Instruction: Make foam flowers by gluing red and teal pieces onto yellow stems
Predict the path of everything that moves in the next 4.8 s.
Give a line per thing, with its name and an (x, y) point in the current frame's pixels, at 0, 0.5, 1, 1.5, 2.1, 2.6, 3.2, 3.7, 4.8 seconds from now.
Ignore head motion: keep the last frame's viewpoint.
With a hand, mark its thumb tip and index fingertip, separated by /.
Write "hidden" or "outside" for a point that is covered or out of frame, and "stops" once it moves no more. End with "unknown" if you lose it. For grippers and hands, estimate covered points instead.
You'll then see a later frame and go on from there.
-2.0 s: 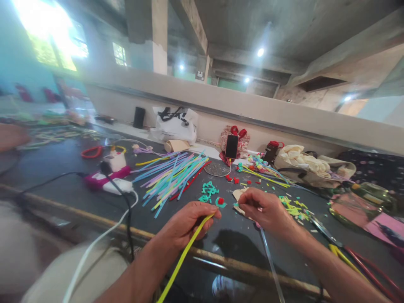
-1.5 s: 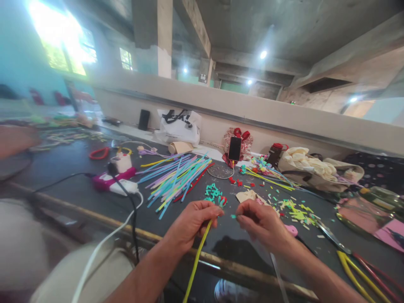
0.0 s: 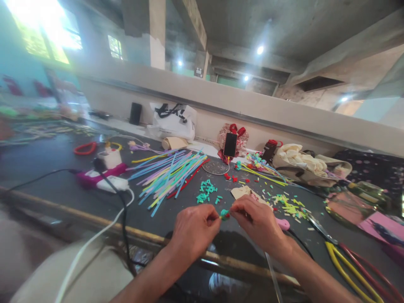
yellow stem with red and teal flower: (223, 215) (223, 217) (224, 217) (223, 214) (217, 200) (218, 201) (217, 200) (182, 248) (185, 248)
left hand: (216, 219)/(218, 226) (216, 221)/(218, 228) (219, 223)/(221, 230) (218, 219)/(219, 226) (215, 206)/(214, 210) (215, 208)/(214, 213) (215, 206)/(214, 213) (216, 207)/(211, 212) (218, 214)/(213, 220)
right hand: (235, 212)/(232, 215) (232, 216)/(228, 218) (232, 216)/(230, 219) (238, 214)/(228, 218) (225, 215)/(224, 198) (215, 209)/(215, 195) (216, 204)/(215, 195) (235, 201)/(230, 197) (225, 209)/(225, 211)

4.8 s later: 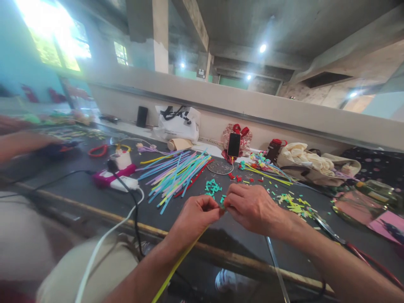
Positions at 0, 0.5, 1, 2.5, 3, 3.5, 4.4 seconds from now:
yellow stem with red and teal flower: (193, 243) (193, 243) (191, 241) (188, 249) (188, 250) (220, 199) (220, 198)
left hand: (223, 211)/(218, 217) (223, 210)/(218, 217) (215, 199)/(213, 204) (220, 207)/(217, 213) (222, 206)/(218, 214) (219, 205)/(216, 211) (218, 205)/(216, 208)
right hand: (230, 207)/(230, 209) (231, 207)/(231, 211) (239, 195)/(233, 183) (231, 206)/(223, 201) (229, 209)/(225, 208) (223, 212)/(223, 190) (224, 215)/(221, 190)

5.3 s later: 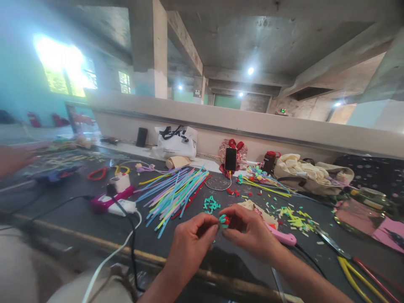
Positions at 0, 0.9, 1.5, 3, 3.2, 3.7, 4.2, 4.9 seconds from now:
yellow stem with red and teal flower: (223, 221) (222, 222) (227, 231) (198, 257) (198, 257) (199, 250) (196, 256) (199, 260)
left hand: (217, 229)/(220, 232) (217, 227)/(223, 227) (220, 232)/(223, 234) (215, 221)/(213, 222) (214, 220)/(213, 220) (212, 218)/(211, 218) (214, 234)/(210, 234) (215, 223)/(215, 224)
right hand: (226, 233)/(219, 219) (223, 232)/(216, 219) (233, 244)/(225, 219) (222, 237)/(217, 211) (218, 232)/(213, 213) (213, 224)/(210, 210) (219, 247)/(212, 225) (215, 234)/(212, 215)

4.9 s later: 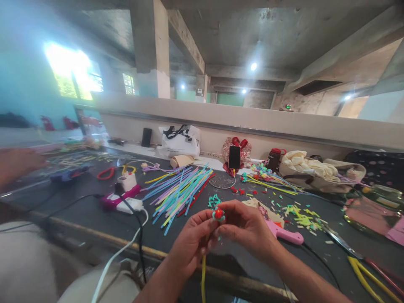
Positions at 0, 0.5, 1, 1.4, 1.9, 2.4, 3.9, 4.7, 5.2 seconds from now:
yellow stem with red and teal flower: (205, 257) (222, 222) (223, 222) (163, 242) (163, 239) (185, 225) (194, 248) (199, 245) (203, 239)
left hand: (219, 221)/(219, 222) (222, 224)/(220, 226) (219, 225)/(223, 226) (213, 221)/(217, 224) (213, 220)/(214, 220) (183, 199)/(189, 200) (206, 205)/(207, 206) (213, 211)/(209, 213) (212, 209)/(209, 211)
right hand: (220, 232)/(217, 213) (221, 229)/(219, 220) (225, 232)/(220, 218) (236, 229)/(230, 221) (233, 230)/(235, 235) (214, 205)/(211, 216) (226, 239)/(221, 242) (232, 207)/(229, 209) (225, 218)/(219, 220)

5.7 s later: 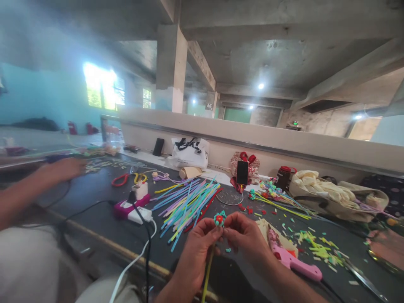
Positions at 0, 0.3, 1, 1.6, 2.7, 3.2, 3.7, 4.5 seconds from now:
yellow stem with red and teal flower: (210, 257) (206, 256) (208, 258) (205, 258) (208, 260) (210, 279) (219, 277) (224, 269)
pink hot glue gun: (287, 257) (287, 257) (287, 257) (287, 257) (287, 257) (287, 257) (289, 254) (299, 251)
left hand: (223, 228)/(220, 230) (218, 223)/(215, 226) (221, 224)/(218, 228) (216, 223)/(211, 224) (221, 228)/(216, 230) (232, 238)/(228, 244) (240, 245)/(236, 247) (243, 246)/(237, 249)
right hand: (222, 230)/(226, 230) (220, 230)/(219, 227) (225, 228)/(225, 234) (227, 223)/(225, 227) (229, 231)/(229, 235) (253, 255)/(246, 255) (298, 262)/(293, 259) (302, 262)/(292, 248)

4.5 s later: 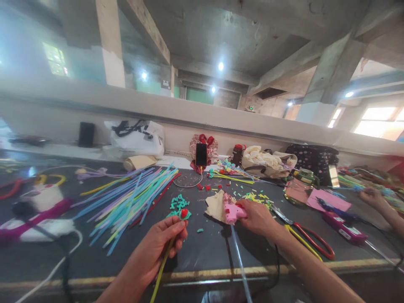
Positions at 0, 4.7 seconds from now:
left hand: (188, 224)/(183, 228) (169, 224)/(169, 238)

